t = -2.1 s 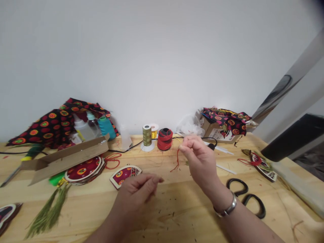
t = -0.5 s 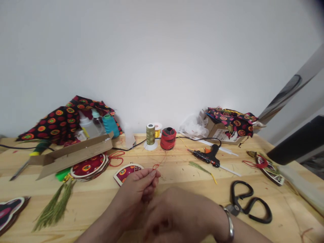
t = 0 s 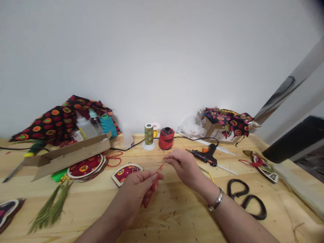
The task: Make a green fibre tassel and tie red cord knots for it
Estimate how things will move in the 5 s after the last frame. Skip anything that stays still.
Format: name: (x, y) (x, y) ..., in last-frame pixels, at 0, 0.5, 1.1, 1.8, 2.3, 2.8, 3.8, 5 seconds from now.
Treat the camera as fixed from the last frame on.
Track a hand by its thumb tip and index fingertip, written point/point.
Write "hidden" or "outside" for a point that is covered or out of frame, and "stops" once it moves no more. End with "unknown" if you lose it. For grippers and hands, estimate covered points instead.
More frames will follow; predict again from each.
short red cord: (156, 173) (156, 176) (154, 182) (159, 174) (155, 173) (156, 171) (153, 165) (155, 169)
black-handled scissors: (242, 199) (242, 199) (242, 199) (242, 199) (242, 199) (235, 203) (187, 180) (178, 182)
left hand: (161, 174)/(163, 178) (162, 175)/(162, 182) (159, 173)/(162, 183) (159, 172)/(161, 175) (158, 171)/(160, 173) (157, 170)/(160, 173) (155, 166)/(157, 166) (159, 169)/(163, 168)
right hand: (167, 160)/(163, 160) (168, 163)/(157, 155) (163, 171)/(163, 177) (165, 164)/(164, 168) (224, 185)/(221, 190) (247, 201)/(228, 188) (177, 192)/(191, 193) (174, 190)/(178, 194)

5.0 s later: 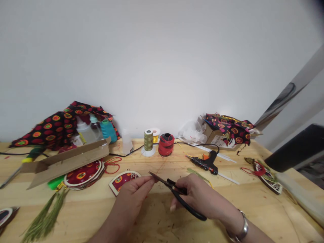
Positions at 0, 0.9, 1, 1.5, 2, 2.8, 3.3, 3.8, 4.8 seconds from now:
short red cord: (154, 178) (142, 166) (143, 167) (147, 169) stops
black-handled scissors: (177, 194) (167, 223) (167, 221) (160, 227) stops
thin red thread: (162, 164) (162, 164) (162, 164) (162, 164) (165, 178) (179, 143) (184, 106) (219, 48) (152, 166)
left hand: (158, 179)/(163, 177) (141, 167)/(144, 166) (142, 168)/(145, 167) (144, 170)/(147, 169) (146, 171)/(150, 171) stops
right hand: (174, 202)/(178, 205) (178, 237)/(182, 231) (176, 236)/(180, 226) outside/(170, 230) (170, 180)/(169, 180) (194, 124)/(197, 127) (210, 56)/(216, 61) unknown

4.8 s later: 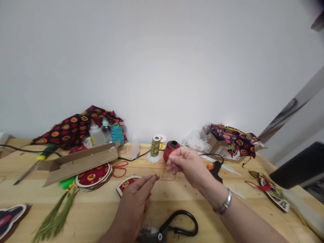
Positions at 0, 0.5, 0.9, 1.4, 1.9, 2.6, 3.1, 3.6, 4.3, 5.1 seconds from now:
short red cord: (156, 176) (156, 176) (155, 176) (156, 177) (150, 213) (148, 214) (144, 209) (144, 208) (150, 209) (159, 202)
black-handled scissors: (168, 232) (168, 232) (168, 232) (168, 232) (168, 232) (168, 232) (196, 241) (249, 226) (247, 222) (247, 222)
thin red thread: (166, 171) (165, 179) (165, 186) (164, 193) (164, 195) (168, 204) (172, 204) (183, 212) (177, 206) (166, 197)
left hand: (156, 176)/(159, 178) (155, 176)/(158, 177) (154, 176)/(157, 176) (156, 177)/(160, 177) (158, 180)/(162, 176) (155, 177)/(159, 178) (148, 170)/(152, 171) (149, 171)/(152, 172) (162, 184)/(166, 189) unknown

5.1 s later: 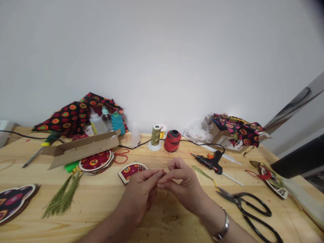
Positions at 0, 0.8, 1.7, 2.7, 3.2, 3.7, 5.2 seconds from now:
short red cord: (158, 186) (152, 197) (154, 197) (160, 193) (166, 172) (161, 172) (159, 180)
thin red thread: (165, 181) (166, 186) (167, 184) (174, 187) (172, 180) (180, 162) (175, 159)
right hand: (159, 185)/(158, 185) (164, 174)/(166, 175) (165, 174)/(164, 174) (174, 165)/(175, 172) (175, 161)/(170, 155) (164, 175)/(158, 185) (168, 173)/(166, 179)

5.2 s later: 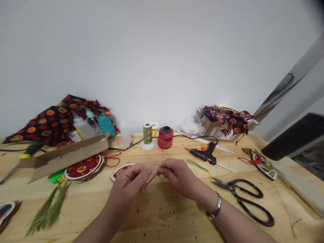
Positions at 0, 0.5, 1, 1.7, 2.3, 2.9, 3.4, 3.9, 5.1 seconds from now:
short red cord: (151, 179) (154, 175) (153, 178) (154, 175) (152, 171) (149, 167) (149, 168) (147, 167) (152, 169)
black-handled scissors: (238, 193) (238, 193) (238, 193) (238, 193) (238, 193) (238, 193) (235, 191) (224, 191) (177, 190)
thin red thread: (166, 156) (169, 157) (169, 157) (161, 170) (162, 167) (174, 175) (174, 176) (171, 177) (173, 170)
left hand: (152, 168)/(143, 187) (157, 178)/(163, 170) (156, 180)/(163, 180) (157, 176)/(162, 177) (157, 171)/(159, 173) (153, 166)/(154, 169) (153, 167)/(154, 170) (152, 166)/(154, 169) (156, 168)/(159, 171)
right hand: (161, 171)/(159, 178) (159, 176)/(156, 181) (161, 177)/(159, 181) (164, 167)/(167, 174) (167, 161)/(169, 168) (205, 167)/(202, 170) (246, 198)/(232, 182) (229, 203)/(224, 193) (168, 190)/(182, 203)

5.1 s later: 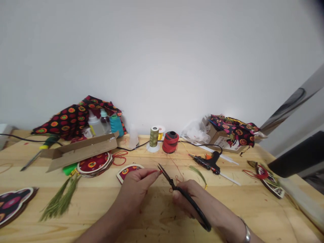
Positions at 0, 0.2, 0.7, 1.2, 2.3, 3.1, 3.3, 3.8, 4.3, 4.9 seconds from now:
short red cord: (157, 171) (158, 172) (157, 172) (157, 172) (152, 167) (160, 173) (160, 173) (160, 173) (160, 173) (150, 165)
black-handled scissors: (182, 193) (182, 191) (182, 192) (182, 192) (196, 204) (185, 191) (185, 191) (186, 192) (186, 192) (172, 227)
thin red thread: (177, 175) (177, 175) (177, 175) (178, 175) (166, 174) (169, 180) (169, 179) (169, 180) stops
left hand: (162, 171)/(164, 174) (163, 172)/(165, 174) (163, 172)/(165, 175) (162, 172)/(164, 174) (156, 165)/(155, 169) (163, 173)/(165, 177) (163, 173)/(165, 178) (163, 173)/(164, 177) (163, 173)/(165, 176) (154, 164)/(153, 167)
right hand: (172, 193)/(184, 208) (172, 193)/(187, 207) (171, 194)/(187, 205) (170, 196)/(187, 204) (189, 214)/(199, 218) (179, 191)/(180, 207) (178, 193)/(182, 207) (181, 196)/(189, 206) (177, 197)/(190, 203) outside/(186, 235)

